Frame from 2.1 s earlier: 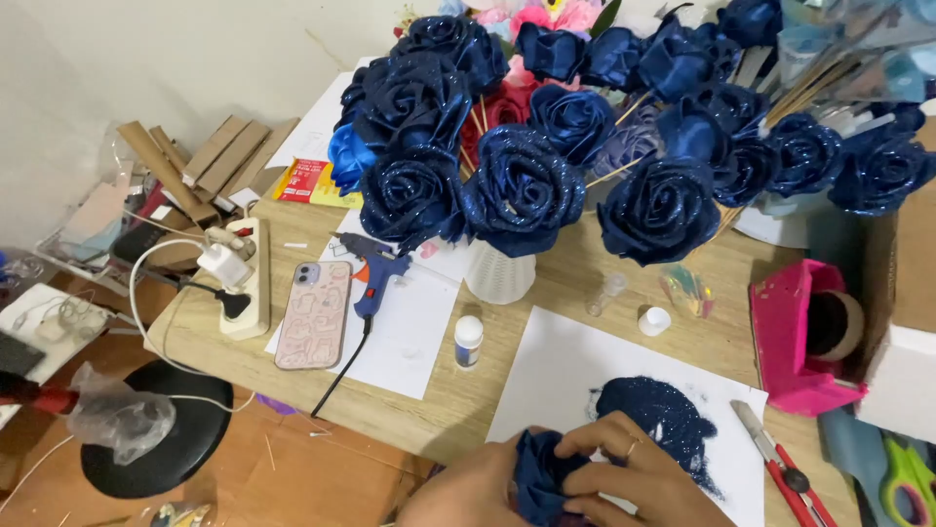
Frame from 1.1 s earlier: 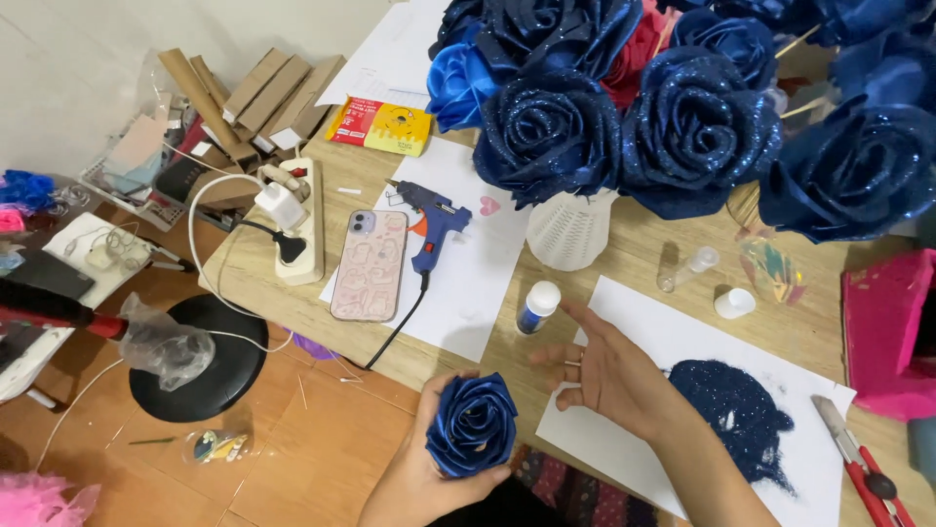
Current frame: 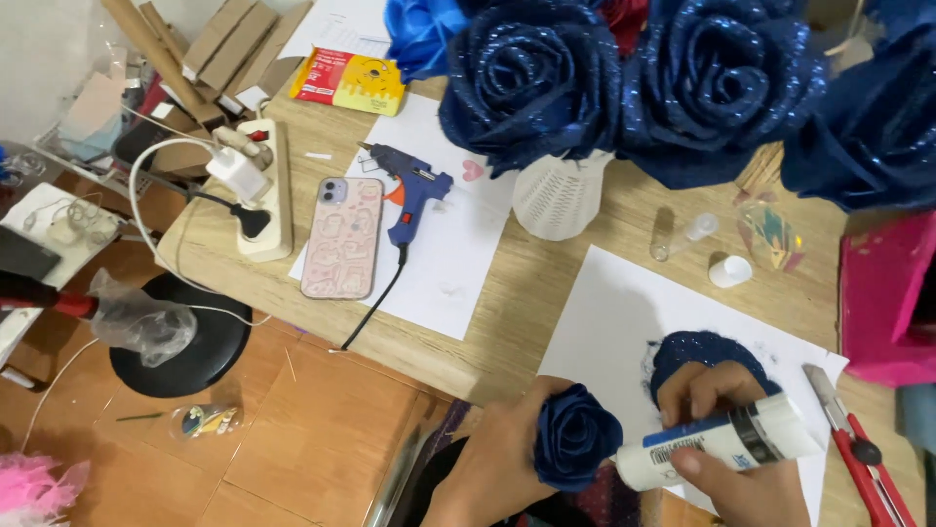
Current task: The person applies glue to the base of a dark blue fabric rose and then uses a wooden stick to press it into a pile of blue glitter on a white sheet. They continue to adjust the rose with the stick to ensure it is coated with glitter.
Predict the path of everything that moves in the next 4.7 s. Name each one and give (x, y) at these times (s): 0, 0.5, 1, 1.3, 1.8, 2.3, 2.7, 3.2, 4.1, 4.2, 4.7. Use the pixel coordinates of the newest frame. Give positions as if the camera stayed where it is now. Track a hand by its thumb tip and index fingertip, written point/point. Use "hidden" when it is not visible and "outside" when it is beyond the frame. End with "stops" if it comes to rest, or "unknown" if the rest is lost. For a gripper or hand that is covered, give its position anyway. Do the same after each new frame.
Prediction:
dark blue fabric rose on a wooden stick: (576, 436) (617, 450) (629, 469) (639, 474) (645, 468) (644, 466) (658, 474) (645, 473) (640, 445) (641, 441) (629, 436)
white and blue glue stick: (712, 444) (741, 468) (737, 498) (762, 495) (776, 515) (746, 510) outside (738, 502) (732, 512) (653, 507) (669, 503)
left hand: (603, 473)/(578, 389) (646, 489)/(623, 408) (654, 505)/(652, 423) (657, 500)/(654, 426) (670, 498)/(655, 429) (666, 496)/(658, 431) (668, 503)/(672, 437) (662, 501)/(662, 432) (655, 477)/(635, 403) (653, 468)/(634, 403) (645, 462)/(624, 396)
right hand: (678, 453)/(699, 418) (688, 445)/(699, 435) (690, 503)/(695, 456) (711, 490)/(725, 453) (722, 488)/(721, 479) outside/(724, 487) outside/(714, 520) (697, 510)/(699, 470) outside/(695, 492) outside outside/(674, 508)

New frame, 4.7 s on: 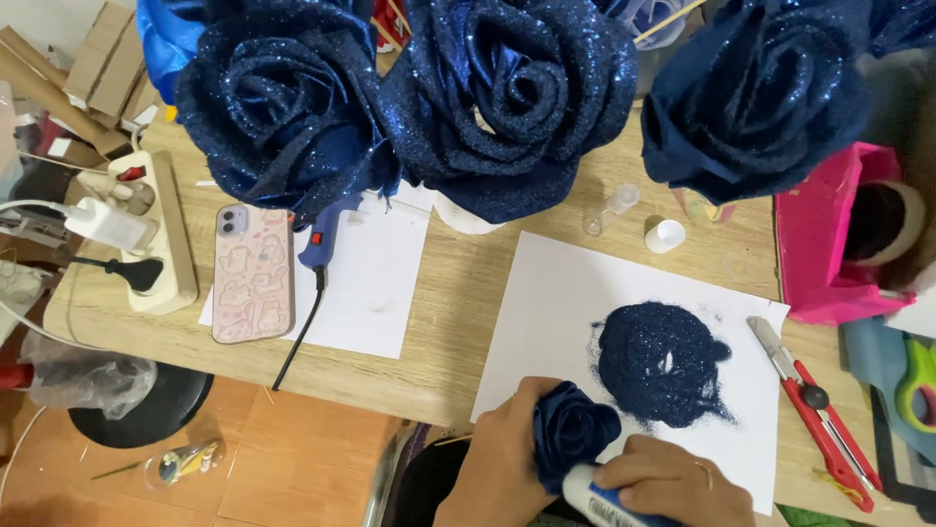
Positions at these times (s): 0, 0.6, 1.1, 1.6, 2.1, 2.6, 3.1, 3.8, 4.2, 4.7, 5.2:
dark blue fabric rose on a wooden stick: (573, 433) (578, 440) (580, 440) (581, 440) (586, 441) (587, 471) (589, 449) (591, 443) (587, 455) (591, 453) (587, 463)
white and blue glue stick: (614, 502) (689, 493) (691, 493) (690, 494) (681, 495) (665, 491) (607, 514) (639, 509) (642, 492) (647, 496) (679, 491)
left hand: (590, 459)/(566, 391) (605, 475)/(574, 395) (609, 473)/(576, 394) (606, 469)/(580, 395) (604, 467)/(583, 403) (602, 484)/(598, 418) (610, 501)/(597, 415) (601, 484)/(590, 411) (590, 472)/(593, 409) (589, 483)/(595, 411) (599, 474)/(596, 411)
right hand: (649, 526)/(624, 503) (657, 491)/(654, 458) (658, 486)/(655, 460) (654, 490)/(654, 463) (656, 496)/(655, 467) (622, 491)/(628, 455) outside/(611, 516) (662, 515)/(615, 499) (607, 502)/(612, 465) (606, 502)/(608, 468) (629, 480)/(632, 446)

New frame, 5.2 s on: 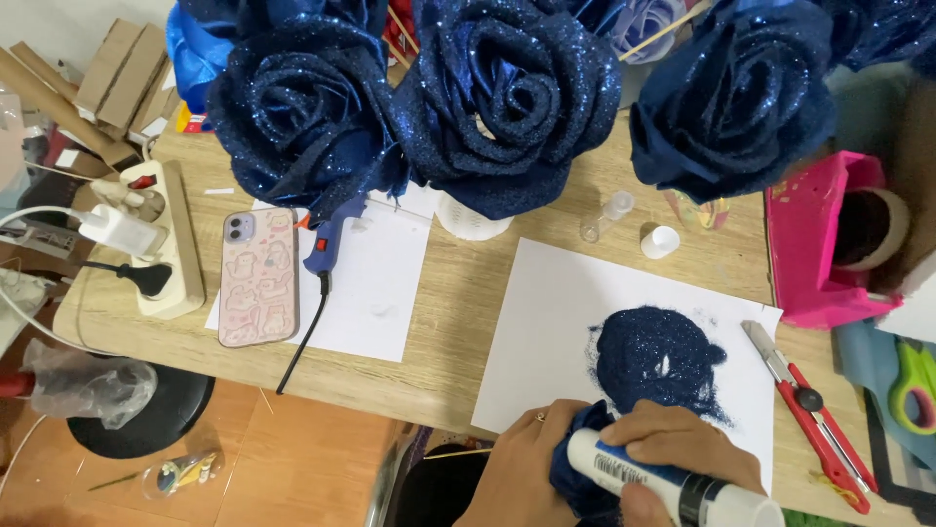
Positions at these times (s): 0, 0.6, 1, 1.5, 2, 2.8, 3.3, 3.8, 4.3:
dark blue fabric rose on a wooden stick: (585, 463) (589, 474) (588, 467) (567, 444) (590, 464) (583, 459) (578, 448) (576, 451) (582, 462)
white and blue glue stick: (673, 485) (684, 459) (688, 436) (685, 498) (748, 461) (746, 457) (725, 486) (736, 482) (733, 458)
left hand: (596, 473)/(593, 412) (605, 478)/(596, 423) (601, 474)/(592, 412) (587, 461)/(565, 397) (601, 482)/(577, 407) (607, 482)/(579, 408) (599, 471)/(572, 397) (605, 475)/(575, 402) (614, 501)/(584, 414)
right hand: (624, 475)/(627, 442) (642, 453)/(645, 421) (649, 420)/(655, 399) (735, 525)/(689, 485) (716, 441)/(718, 421) (720, 434)/(723, 418) (730, 490)/(711, 458) (736, 476)/(725, 454) (708, 442)/(702, 423)

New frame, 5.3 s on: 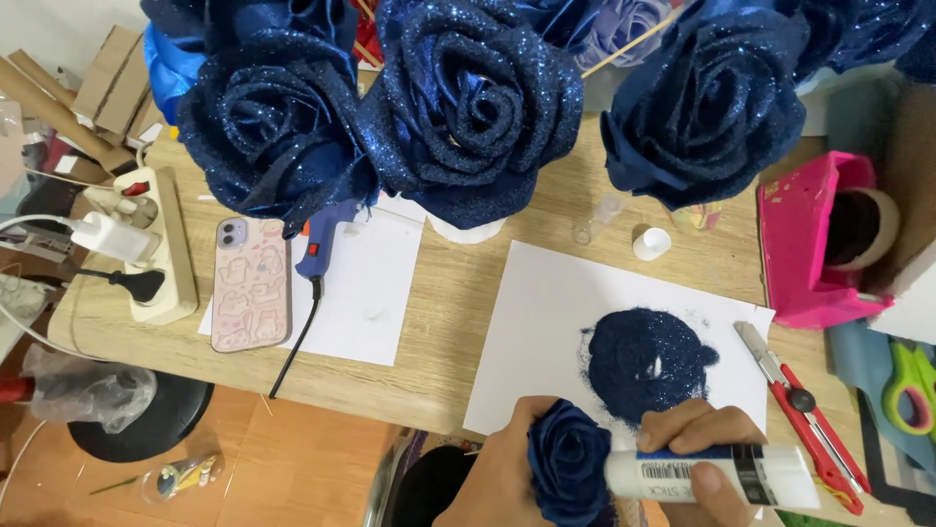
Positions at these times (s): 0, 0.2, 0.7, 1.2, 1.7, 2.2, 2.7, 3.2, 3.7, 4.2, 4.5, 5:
dark blue fabric rose on a wooden stick: (569, 463) (576, 461) (576, 467) (583, 484) (584, 473) (583, 451) (589, 483) (578, 471) (588, 462) (589, 495) (587, 463) (593, 492)
white and blue glue stick: (711, 476) (725, 507) (709, 479) (678, 490) (709, 496) (607, 510) (686, 480) (708, 488) (601, 513) (681, 500) (601, 509) (673, 489)
left hand: (602, 495)/(568, 409) (605, 499)/(569, 404) (607, 508)/(588, 420) (595, 499)/(594, 435) (612, 516)/(596, 429) (592, 495)/(581, 417) (601, 507)/(600, 440) (601, 504)/(593, 432) (598, 502)/(591, 424) (602, 511)/(606, 455) (588, 491)/(587, 425) (599, 491)/(610, 448)
right hand: (699, 469)/(681, 449) (713, 507)/(697, 480) (681, 462)/(676, 446) (649, 484)/(642, 453) (674, 484)/(667, 463) outside/(620, 509) (655, 470)/(651, 445) (673, 470)/(670, 452) outside/(636, 512) (649, 494)/(650, 466) outside/(638, 519) (640, 492)/(640, 459)

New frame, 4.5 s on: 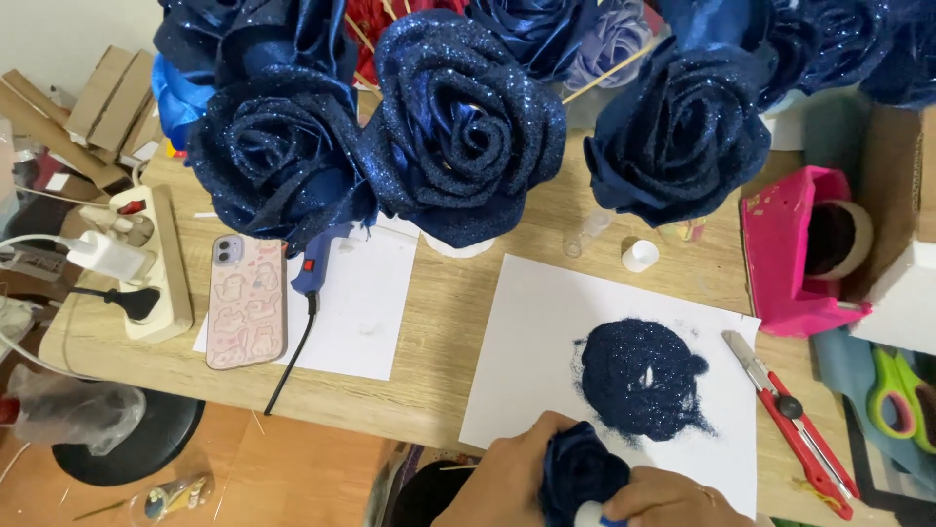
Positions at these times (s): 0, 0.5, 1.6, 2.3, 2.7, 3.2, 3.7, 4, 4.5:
dark blue fabric rose on a wooden stick: (582, 471) (588, 500) (589, 462) (589, 463) (581, 497) (584, 477) (571, 465) stops
white and blue glue stick: (597, 517) (666, 493) (614, 507) (613, 508) (658, 474) (730, 443) (677, 453) (684, 455) (728, 471)
left hand: (584, 498)/(581, 433) (595, 499)/(605, 455) (604, 512)/(600, 439) (597, 513)/(600, 439) (576, 505)/(590, 435) (607, 516)/(592, 437) (602, 500)/(582, 422) (596, 499)/(579, 421) (586, 490)/(565, 412)
right hand: outside/(633, 525) (634, 497)/(634, 465) outside/(627, 508) outside/(619, 505) (609, 464)/(612, 440) (713, 416)/(712, 412) (648, 435)/(651, 420) (663, 436)/(660, 423) (707, 457)/(700, 444)

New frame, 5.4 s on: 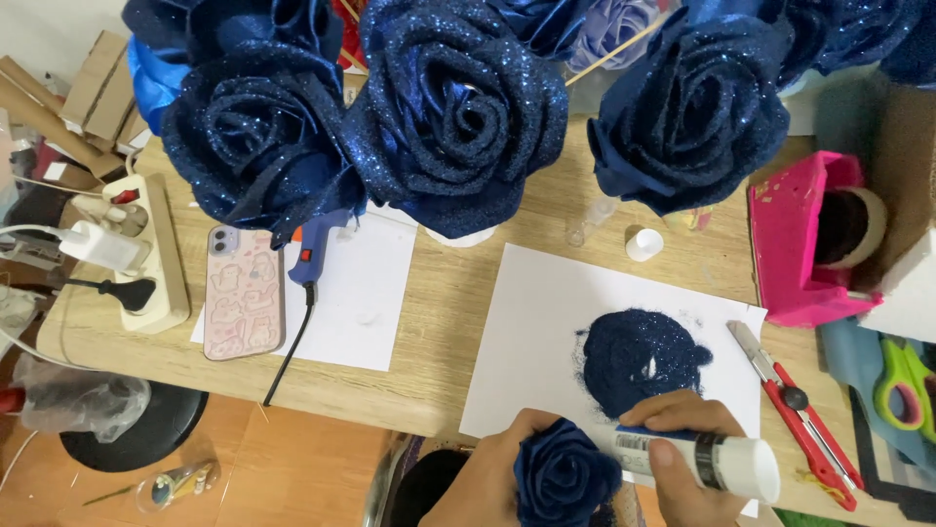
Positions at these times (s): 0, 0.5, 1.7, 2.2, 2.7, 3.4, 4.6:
dark blue fabric rose on a wooden stick: (565, 473) (540, 475) (326, 460) (295, 477) (300, 479) outside (740, 359)
white and blue glue stick: (693, 458) (671, 482) (524, 324) (462, 307) (412, 323) (433, 343) (433, 343)
left hand: (588, 507)/(573, 431) (567, 506)/(558, 433) (292, 428)/(331, 417) (258, 441)/(300, 440) (351, 492)/(314, 432) outside/(393, 504) (395, 523)/(405, 428)
right hand: (651, 437)/(653, 423) (652, 466)/(641, 447) (586, 322)/(564, 299) (466, 340)/(476, 288) (418, 348)/(436, 286) unknown

